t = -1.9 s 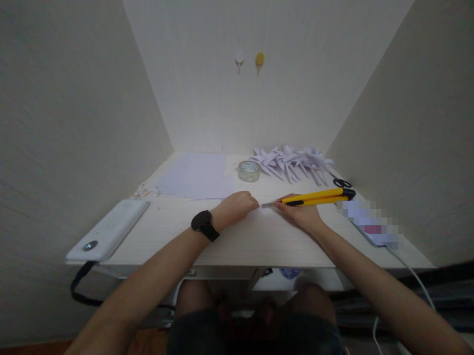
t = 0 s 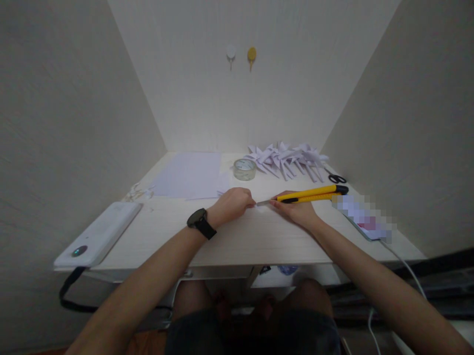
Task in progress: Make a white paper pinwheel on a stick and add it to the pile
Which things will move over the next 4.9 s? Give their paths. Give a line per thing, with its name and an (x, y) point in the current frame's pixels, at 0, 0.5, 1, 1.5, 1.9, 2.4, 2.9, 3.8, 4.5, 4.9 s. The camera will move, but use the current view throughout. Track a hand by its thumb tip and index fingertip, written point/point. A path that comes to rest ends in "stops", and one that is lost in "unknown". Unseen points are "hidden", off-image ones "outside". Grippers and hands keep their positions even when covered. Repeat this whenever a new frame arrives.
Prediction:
rolled white paper stick: (256, 205) (256, 205) (256, 205) (256, 206) (256, 204) (245, 199) (244, 201) (241, 201) stops

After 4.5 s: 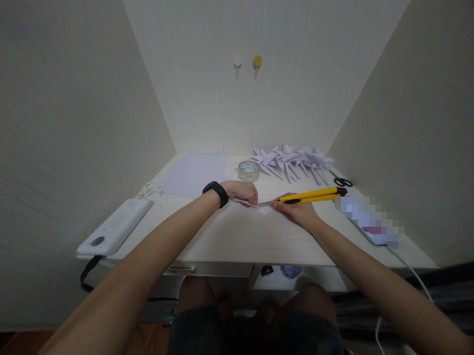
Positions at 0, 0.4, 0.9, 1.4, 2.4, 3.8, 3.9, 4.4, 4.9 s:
yellow utility knife: (308, 195) (308, 196) (315, 197) (312, 209) (315, 218) (298, 224) (297, 225) (294, 222) (299, 226)
rolled white paper stick: (243, 201) (243, 201) (242, 202) (259, 201) (259, 204) (255, 195) (254, 194) (252, 187) (259, 195)
left hand: (253, 206)/(255, 206) (253, 206)/(255, 206) (256, 204)/(256, 206) (256, 202)/(257, 207) (257, 205)/(257, 210) (256, 199)/(260, 197) (256, 199)/(260, 195) (259, 191)/(259, 187) (260, 197)/(263, 193)
right hand: (272, 203)/(275, 203) (272, 203)/(275, 203) (274, 201)/(276, 201) (273, 202)/(273, 204) (275, 207)/(275, 209) (292, 209)/(280, 207) (291, 209)/(280, 207) (297, 206)/(286, 203) (296, 204)/(283, 198)

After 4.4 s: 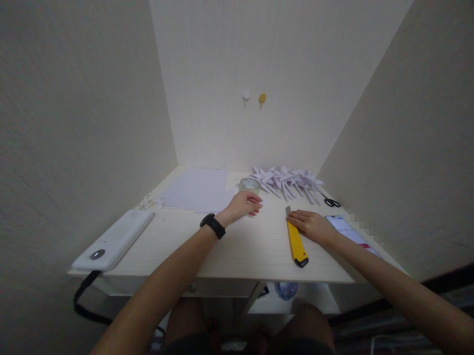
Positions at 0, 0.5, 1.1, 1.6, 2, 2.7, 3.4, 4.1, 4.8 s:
rolled white paper stick: (256, 203) (261, 212) (258, 207) (258, 203) (259, 202) (247, 204) stops
folded white paper square: (224, 200) (224, 200) (224, 200) (222, 209) (218, 204) (256, 222) (269, 210) (272, 203) (271, 199)
left hand: (262, 207)/(261, 203) (262, 213)/(265, 210) (233, 191)/(228, 188) (227, 204)/(217, 198) (219, 191)/(215, 189) (245, 222)/(241, 229) (259, 202)/(254, 208) (254, 200)/(249, 206) (247, 196)/(245, 202)
right hand: (295, 224)/(285, 220) (295, 221)/(283, 215) (273, 207)/(269, 206) (270, 206)/(268, 203) (272, 204)/(269, 203) (266, 220)/(267, 223) (267, 188)/(268, 191) (279, 186)/(283, 189) (289, 180)/(286, 186)

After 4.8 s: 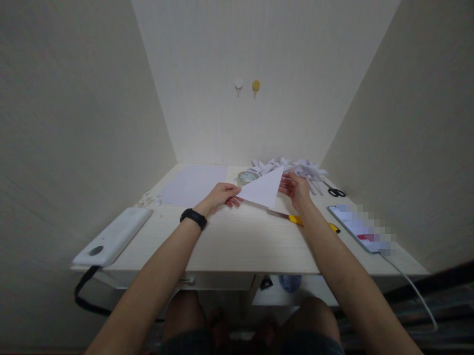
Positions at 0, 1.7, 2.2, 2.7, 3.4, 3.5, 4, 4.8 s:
folded white paper square: (266, 190) (258, 188) (253, 189) (247, 187) (258, 186) (260, 186) (260, 179) (263, 181)
left hand: (243, 190)/(241, 196) (254, 203)/(255, 181) (245, 183)/(245, 188) (239, 180)/(238, 181) (232, 181)/(235, 179) (234, 184)/(238, 180) (236, 179)/(238, 179) (244, 196)/(249, 193)
right hand: (286, 170)/(285, 177) (260, 184)/(271, 193) (259, 187)/(269, 172) (259, 196)/(256, 188) (275, 190)/(272, 181) (279, 188)/(276, 180) (287, 182)/(285, 179) (285, 179)/(287, 179)

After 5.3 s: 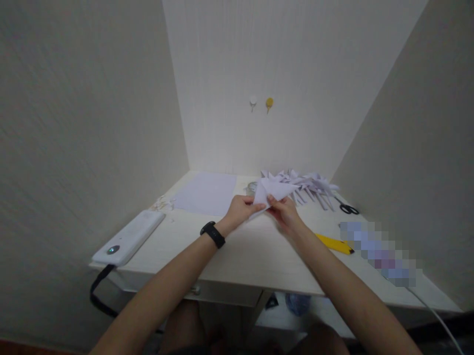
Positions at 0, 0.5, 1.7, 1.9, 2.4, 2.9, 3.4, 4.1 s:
folded white paper square: (270, 192) (269, 204) (275, 197) (275, 197) (277, 198) (268, 209) (265, 212) (250, 194)
left hand: (267, 206)/(264, 205) (260, 194)/(256, 189) (261, 198)/(259, 192) (261, 199)/(261, 193) (261, 200)/(262, 195) (260, 198)/(261, 192) (258, 196)/(261, 191) (243, 186)/(248, 179)
right hand: (268, 196)/(268, 191) (265, 204)/(266, 197) (271, 196)/(276, 189) (270, 196)/(276, 189) (273, 194)/(278, 188) (261, 207)/(262, 200) (265, 189)/(265, 190) (249, 168)/(251, 169)

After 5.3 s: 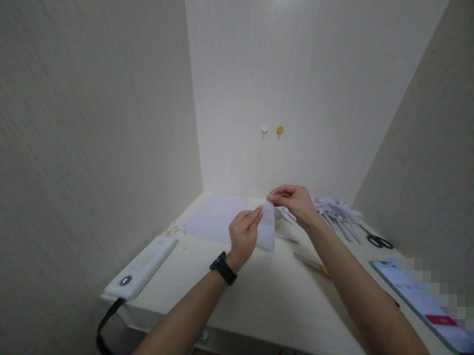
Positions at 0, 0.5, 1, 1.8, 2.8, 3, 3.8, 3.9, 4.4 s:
folded white paper square: (266, 225) (266, 226) (267, 230) stops
right hand: (268, 197)/(271, 196) (265, 198)/(270, 197) (266, 199)/(272, 199) (263, 207)/(271, 209) (264, 199)/(270, 203) (262, 201)/(267, 202) (265, 200)/(268, 203) (266, 200)/(267, 203) (263, 210)/(270, 217)

